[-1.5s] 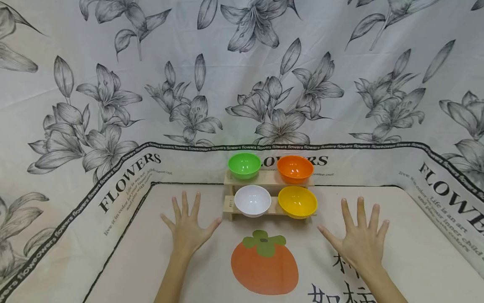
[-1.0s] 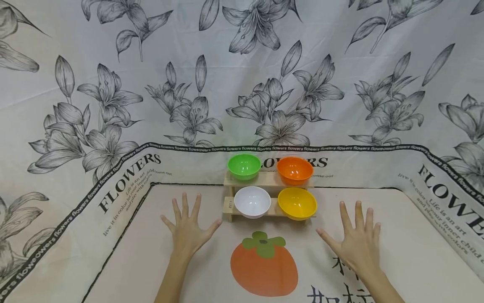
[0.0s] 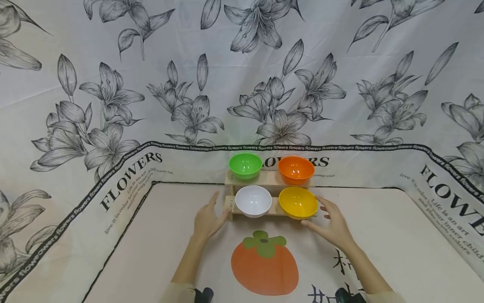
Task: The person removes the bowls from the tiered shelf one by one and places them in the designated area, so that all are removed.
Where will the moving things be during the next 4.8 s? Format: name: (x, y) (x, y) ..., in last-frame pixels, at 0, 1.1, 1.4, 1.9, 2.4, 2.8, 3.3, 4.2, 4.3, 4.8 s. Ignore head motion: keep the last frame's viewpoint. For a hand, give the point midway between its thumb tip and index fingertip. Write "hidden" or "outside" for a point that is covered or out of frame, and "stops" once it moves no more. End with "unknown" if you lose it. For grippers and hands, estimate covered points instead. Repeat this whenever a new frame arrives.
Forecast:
yellow bowl: (298, 203) (299, 202) (299, 202) (301, 206) (302, 220) (297, 234) (288, 243) (257, 246) (255, 247) (246, 247)
right hand: (316, 208) (310, 206) (311, 206) (313, 211) (315, 223) (310, 236) (301, 244) (272, 247) (269, 248) (261, 247)

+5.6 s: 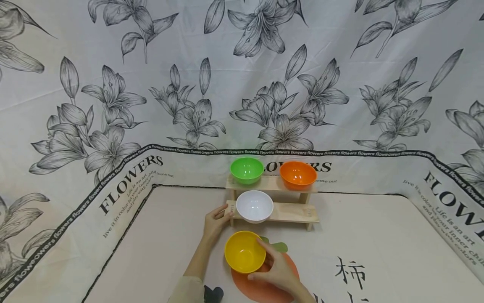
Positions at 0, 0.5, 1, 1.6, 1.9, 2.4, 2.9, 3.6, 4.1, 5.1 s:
white bowl: (255, 206) (255, 206) (255, 206) (255, 206) (255, 207) (254, 207) (256, 205) (262, 210) (272, 217) (285, 237)
right hand: (260, 251) (275, 236) (278, 222) (273, 213) (270, 212) (267, 210) (269, 209) (276, 214) (286, 221) (298, 241)

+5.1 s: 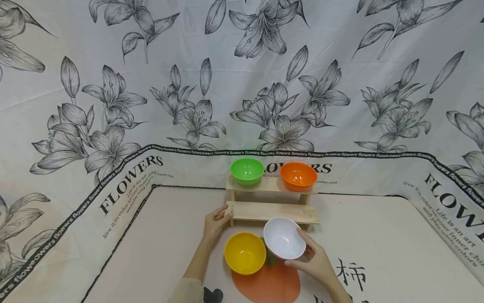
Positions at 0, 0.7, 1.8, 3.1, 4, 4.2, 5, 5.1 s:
white bowl: (285, 238) (287, 251) (288, 256) stops
right hand: (298, 243) (301, 253) (302, 258) (312, 241) (320, 190) (320, 187) (318, 179) (317, 179)

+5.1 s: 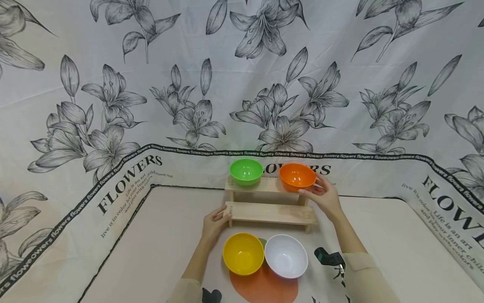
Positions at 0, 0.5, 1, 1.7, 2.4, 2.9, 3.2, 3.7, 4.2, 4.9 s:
orange bowl: (297, 178) (297, 177) (299, 177) (301, 183) (306, 200) (314, 213) (318, 219) (324, 232) (326, 241) (325, 249)
right hand: (315, 180) (310, 178) (311, 178) (314, 186) (320, 203) (328, 217) (333, 224) (339, 234) (340, 243) (340, 251)

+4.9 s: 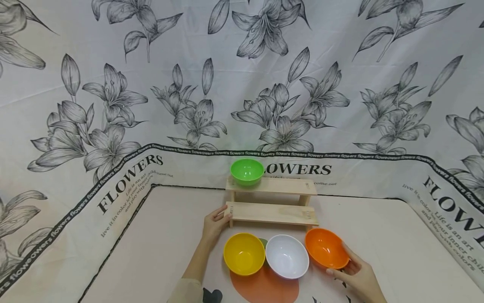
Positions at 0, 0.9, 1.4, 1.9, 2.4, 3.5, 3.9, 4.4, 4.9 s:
right hand: (341, 252) (342, 254) (342, 232) (327, 217) (308, 197) (278, 176) (270, 173) (264, 175) (262, 176)

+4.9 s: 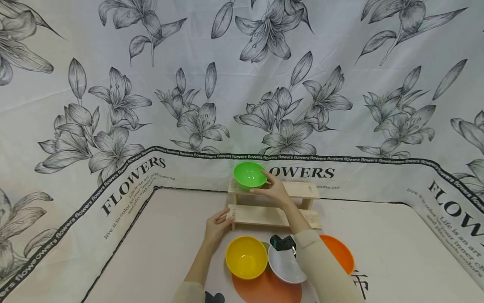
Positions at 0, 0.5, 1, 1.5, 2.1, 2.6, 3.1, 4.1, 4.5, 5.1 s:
green bowl: (250, 176) (251, 178) (257, 183) (270, 189) (293, 201) (319, 213) (350, 229) (376, 254) stops
right hand: (264, 179) (265, 181) (271, 187) (284, 194) (307, 207) (334, 219) (366, 233) (392, 260) unknown

